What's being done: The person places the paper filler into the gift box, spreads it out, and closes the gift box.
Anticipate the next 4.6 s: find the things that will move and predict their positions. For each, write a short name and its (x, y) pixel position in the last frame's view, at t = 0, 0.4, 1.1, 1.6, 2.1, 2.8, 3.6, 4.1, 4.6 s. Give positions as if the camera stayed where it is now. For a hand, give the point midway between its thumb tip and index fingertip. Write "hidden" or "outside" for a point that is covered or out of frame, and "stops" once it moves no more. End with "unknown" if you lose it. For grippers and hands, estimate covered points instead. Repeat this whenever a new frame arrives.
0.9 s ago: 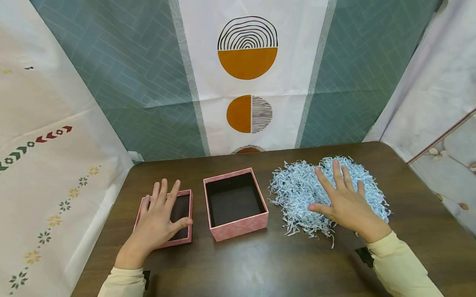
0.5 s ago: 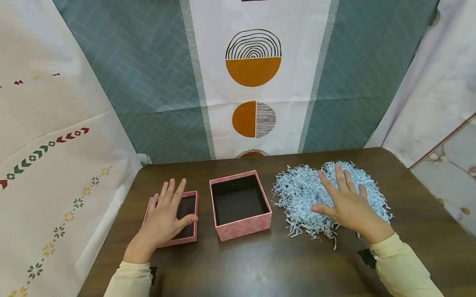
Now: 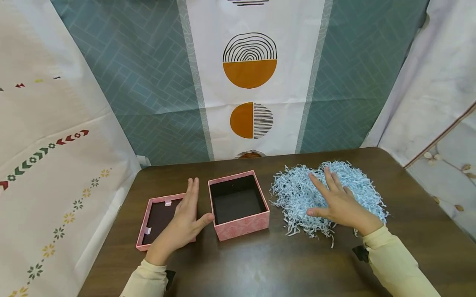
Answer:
clump of light blue shredded paper: (297, 198) (297, 198) (297, 198) (300, 198) (303, 192) (305, 177) (302, 152) (287, 131) (273, 140)
left hand: (203, 196) (215, 200) (216, 202) stops
right hand: (307, 192) (300, 197) (299, 209) (307, 203) (313, 185) (317, 166) (314, 139) (297, 118) unknown

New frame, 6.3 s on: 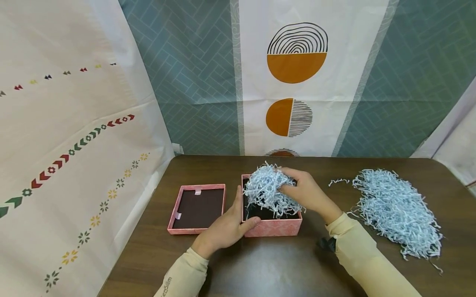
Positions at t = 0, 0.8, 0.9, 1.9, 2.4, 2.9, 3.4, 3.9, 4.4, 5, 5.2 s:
clump of light blue shredded paper: (272, 190) (261, 199) (261, 198) (269, 202) stops
clump of light blue shredded paper: (398, 211) (398, 211) (398, 211) (398, 211) (398, 211) (376, 197) (374, 196) (374, 199) (380, 200) (382, 180) (372, 170)
right hand: (274, 177) (257, 209) (261, 208) (330, 166) (403, 202) (368, 200) (373, 197) (380, 198) (381, 194) (381, 180) (370, 169)

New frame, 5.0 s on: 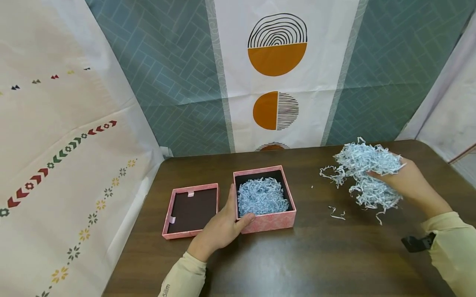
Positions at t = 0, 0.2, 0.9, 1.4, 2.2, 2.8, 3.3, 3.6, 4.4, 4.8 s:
clump of light blue shredded paper: (367, 168) (356, 159) (299, 140) (268, 158) (251, 188) (246, 194) (248, 194) (246, 193) (250, 190) (250, 192)
right hand: (368, 167) (357, 157) (305, 136) (274, 152) (254, 186) (240, 203) (245, 201) (243, 198) (241, 198) (252, 200)

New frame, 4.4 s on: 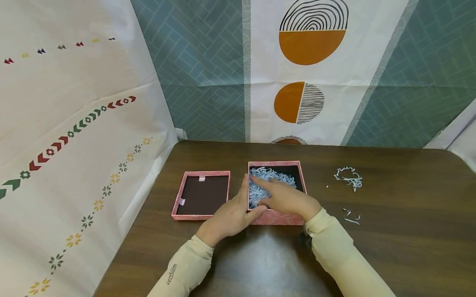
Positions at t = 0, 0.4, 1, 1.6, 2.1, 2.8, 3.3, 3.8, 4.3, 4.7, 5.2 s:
clump of light blue shredded paper: (266, 184) (265, 185) (276, 189) stops
small tangle of blue paper shreds: (350, 177) (350, 177) (350, 177) (350, 177) (347, 180) (349, 187) (305, 169) hidden hidden hidden hidden
right hand: (254, 190) (265, 193) (307, 163) (351, 174) (347, 181) (344, 181) (299, 161) (284, 164) (289, 160) (301, 157) (333, 187)

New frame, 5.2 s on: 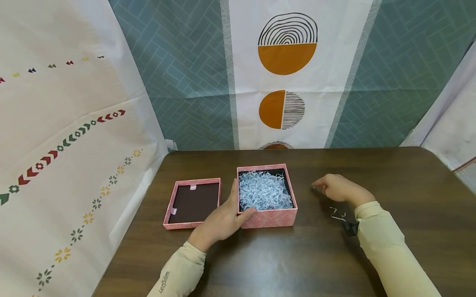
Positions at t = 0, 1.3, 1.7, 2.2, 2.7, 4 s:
few loose blue paper strips: (338, 214) (337, 222) (330, 224) (329, 226) (324, 203) hidden
right hand: (318, 186) (338, 225) (334, 226) (333, 226) (331, 207) (271, 169)

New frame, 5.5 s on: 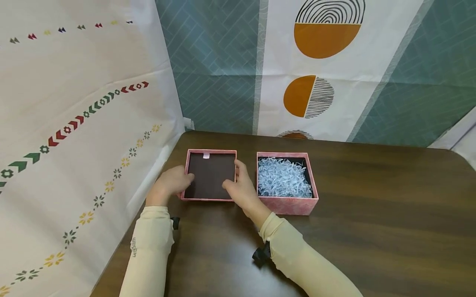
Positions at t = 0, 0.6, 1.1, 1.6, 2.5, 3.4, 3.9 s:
pink gift box lid with ribbon bow: (209, 175) (214, 147) (225, 138) (249, 138) (287, 167) (288, 175) (288, 175)
left hand: (186, 178) (191, 149) (200, 146) (225, 151) (261, 179) (264, 186) (263, 187)
right hand: (228, 171) (238, 151) (249, 148) (273, 151) (310, 180) (306, 192) (305, 194)

